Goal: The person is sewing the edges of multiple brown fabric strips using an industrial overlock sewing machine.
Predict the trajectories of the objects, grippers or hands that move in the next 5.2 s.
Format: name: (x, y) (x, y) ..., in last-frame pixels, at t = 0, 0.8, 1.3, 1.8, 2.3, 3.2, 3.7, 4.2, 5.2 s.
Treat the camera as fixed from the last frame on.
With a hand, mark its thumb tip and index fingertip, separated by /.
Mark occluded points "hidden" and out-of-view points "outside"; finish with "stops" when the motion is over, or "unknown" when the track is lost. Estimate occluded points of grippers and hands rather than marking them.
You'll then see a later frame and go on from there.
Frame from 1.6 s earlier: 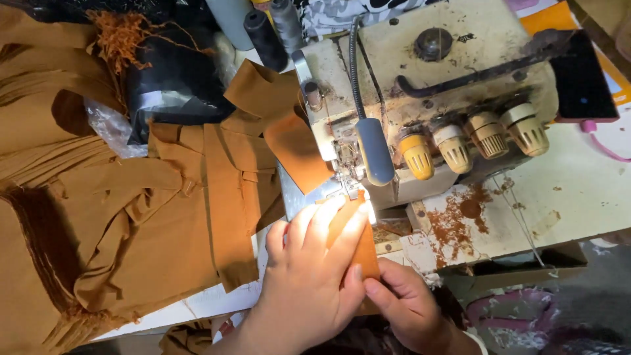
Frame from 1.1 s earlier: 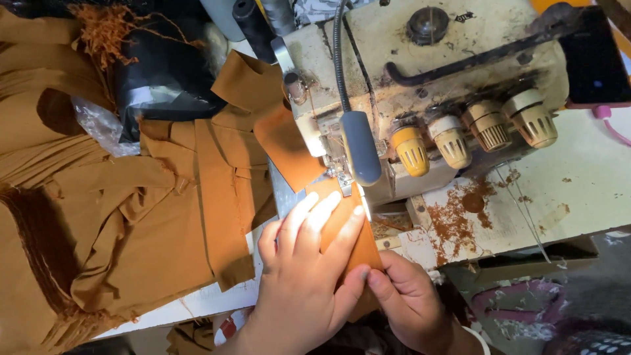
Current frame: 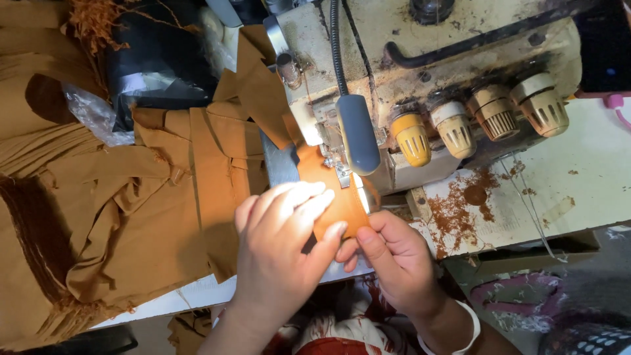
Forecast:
brown fabric strip: (320, 182) (261, 131) (261, 131) (261, 131) (261, 131) (261, 131) (261, 131) (261, 131) hidden
brown fabric strip: hidden hidden (47, 246) outside (341, 260) (356, 260) (340, 217) (298, 157) (252, 124)
left hand: (338, 224)/(328, 199) (171, 194)/(159, 169) (1, 222)/outside outside (327, 236)/(329, 223) (359, 266)/(369, 216) (358, 283)/(366, 254) (331, 206)/(326, 192) outside
right hand: (364, 235)/(350, 241) (369, 243)/(364, 234) (371, 227)/(381, 218) (356, 255)/(352, 238) (337, 308)/(347, 325) (379, 297)/(368, 313) (375, 280)/(364, 294) (371, 238)/(350, 245) (372, 236)/(369, 231)

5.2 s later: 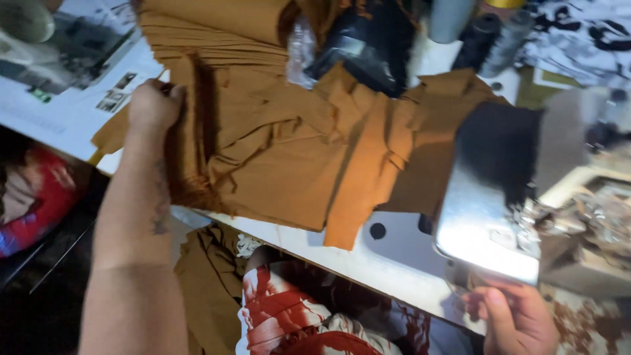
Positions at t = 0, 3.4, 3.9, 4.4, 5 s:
brown fabric strip: (179, 123) (190, 98) (197, 103) (248, 101) (465, 300)
left hand: (181, 86)/(166, 89) (174, 84)/(172, 70) (174, 80)/(179, 80) (235, 125)/(253, 107) (469, 266)/(485, 255)

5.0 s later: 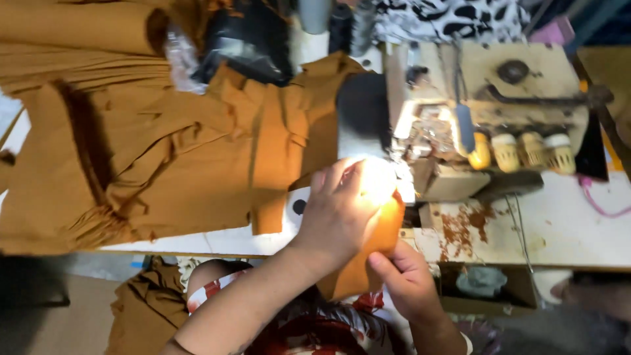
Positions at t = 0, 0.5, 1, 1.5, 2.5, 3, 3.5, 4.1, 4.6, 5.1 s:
brown fabric strip: (373, 242) (389, 224) (388, 223) (384, 193) (370, 117) (319, 105) stops
brown fabric strip: hidden hidden hidden hidden hidden hidden (63, 164) (73, 157) (60, 147) (308, 248)
left hand: (366, 211)/(377, 198) (392, 227)/(413, 192) (401, 228)/(419, 189) (414, 238)/(422, 221) (388, 151)/(389, 142) (245, 145)/(256, 135) (32, 109)/(8, 119) (36, 115)/(24, 123) (6, 108)/(10, 115) (273, 281)/(318, 243)
right hand: (375, 257)/(367, 251) (393, 261)/(379, 248) (404, 257)/(391, 253) (405, 245)/(389, 246) (412, 225)/(394, 223) (407, 230)/(392, 226) (394, 229)/(381, 223) (385, 227)/(375, 222) (382, 232)/(376, 221) (341, 307)/(330, 224)

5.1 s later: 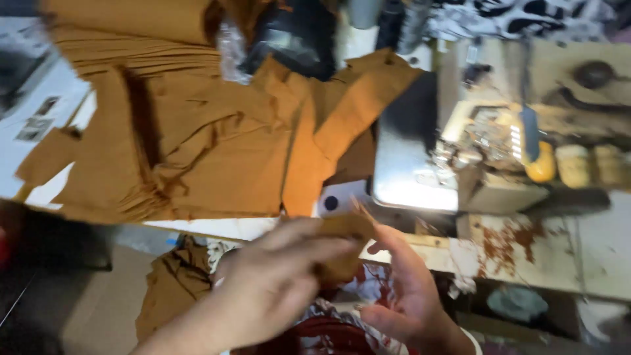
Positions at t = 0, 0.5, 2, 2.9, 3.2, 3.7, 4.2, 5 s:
brown fabric strip: (343, 247) (422, 248) (433, 166) (399, 116) stops
brown fabric strip: hidden hidden hidden hidden (118, 121) (110, 133) (109, 108) (275, 177)
left hand: (301, 275)/(351, 243) (433, 213)/(456, 198) (451, 224)/(458, 210) (355, 134)/(356, 126) (126, 85)/(100, 81) (104, 97)/(100, 114) (73, 81)/(59, 85) (260, 200)/(253, 193)
right hand: (369, 311)/(363, 225) (411, 267)/(396, 274) (452, 232)/(432, 237) (454, 238)/(439, 232) (444, 237)/(432, 230) (441, 235)/(433, 227) (437, 231)/(430, 222) (386, 270)/(382, 235)

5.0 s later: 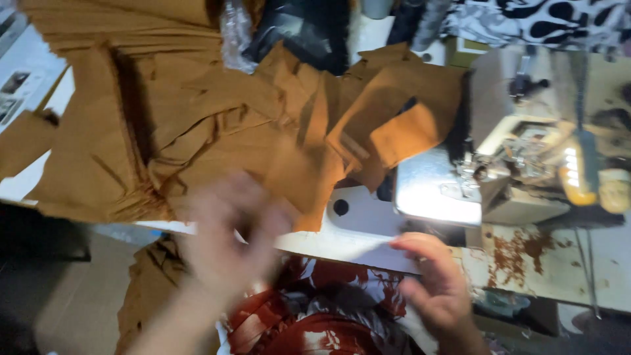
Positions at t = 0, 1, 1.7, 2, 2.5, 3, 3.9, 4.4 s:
brown fabric strip: (286, 182) (447, 249) (443, 210) (444, 201) (449, 157) (413, 140) stops
left hand: (274, 210)/(268, 203) (462, 253)/(497, 214) (482, 271)/(500, 239) (478, 266)/(493, 238) (466, 185)/(466, 165) (345, 135)/(348, 126) (68, 92)/(70, 97) (69, 98)/(76, 95)
right hand: (405, 284)/(398, 246) (465, 280)/(440, 280) (467, 270)/(447, 271) (469, 263)/(452, 269) (474, 244)/(451, 241) (467, 256)/(454, 243) (455, 251)/(456, 237) (457, 251)/(458, 236)

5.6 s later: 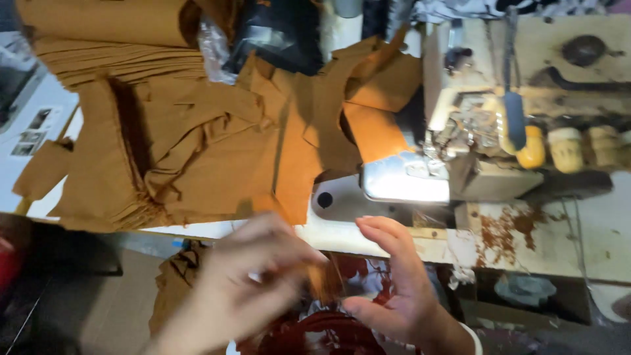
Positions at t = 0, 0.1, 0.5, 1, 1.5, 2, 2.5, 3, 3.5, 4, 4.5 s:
brown fabric strip: (301, 251) (353, 282) (401, 243) (412, 228) (408, 193) (413, 176) (414, 134) (373, 138) (332, 229) stops
left hand: (305, 266)/(322, 262) (356, 281)/(372, 275) (424, 196)/(418, 200) (429, 236)/(451, 193) (434, 245)/(456, 205) (452, 230)/(449, 209) (432, 162)/(424, 160) (373, 158)/(377, 148) (113, 113)/(102, 115) (83, 116)/(81, 115) (77, 118)/(67, 117)
right hand: (349, 301)/(362, 228) (357, 303)/(361, 248) (413, 261)/(398, 261) (431, 258)/(408, 247) (438, 247)/(420, 243) (441, 231)/(425, 223) (444, 215)/(430, 214) (451, 231)/(438, 225) (430, 233)/(426, 226) (428, 225)/(423, 221) (421, 235)/(423, 221)

